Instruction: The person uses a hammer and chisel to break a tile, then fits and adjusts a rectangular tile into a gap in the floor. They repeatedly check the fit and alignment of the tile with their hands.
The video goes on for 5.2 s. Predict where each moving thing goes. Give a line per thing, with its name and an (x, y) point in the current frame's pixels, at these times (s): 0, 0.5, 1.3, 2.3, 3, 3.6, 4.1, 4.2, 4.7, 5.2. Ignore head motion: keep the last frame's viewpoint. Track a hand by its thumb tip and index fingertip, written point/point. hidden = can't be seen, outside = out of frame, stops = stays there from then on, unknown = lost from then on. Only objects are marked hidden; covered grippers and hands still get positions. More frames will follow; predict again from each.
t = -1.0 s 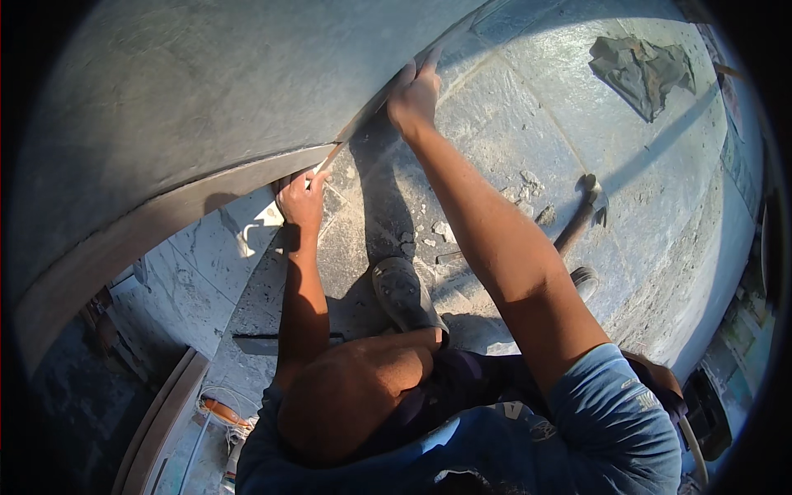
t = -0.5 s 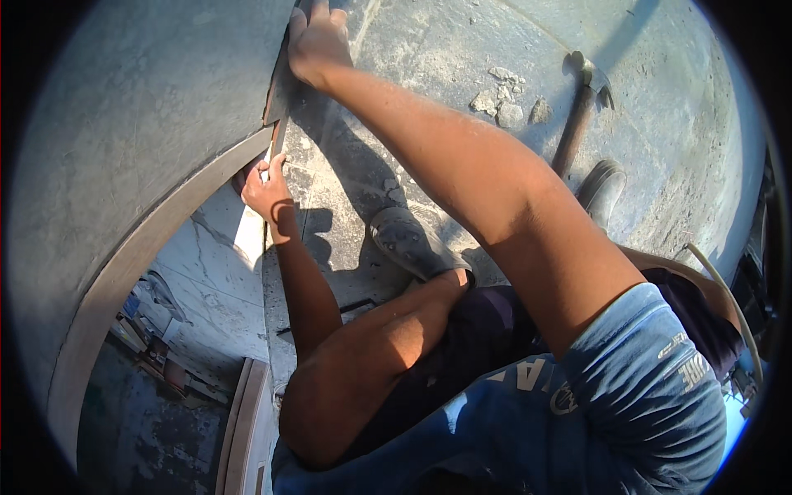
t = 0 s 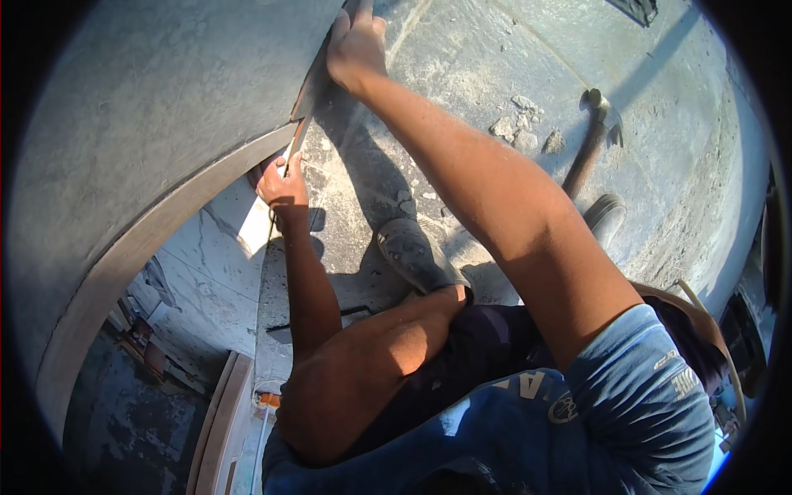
long rectangular gray tile: (311, 95) (311, 92) (317, 89) (322, 91) (324, 98) (330, 110) (343, 110) stops
left hand: (296, 154)/(280, 161) (296, 158)/(281, 164) (301, 156)/(283, 160) (301, 143)/(284, 159) (301, 143)/(285, 153) (315, 152)/(303, 164) (315, 146)/(312, 147) stops

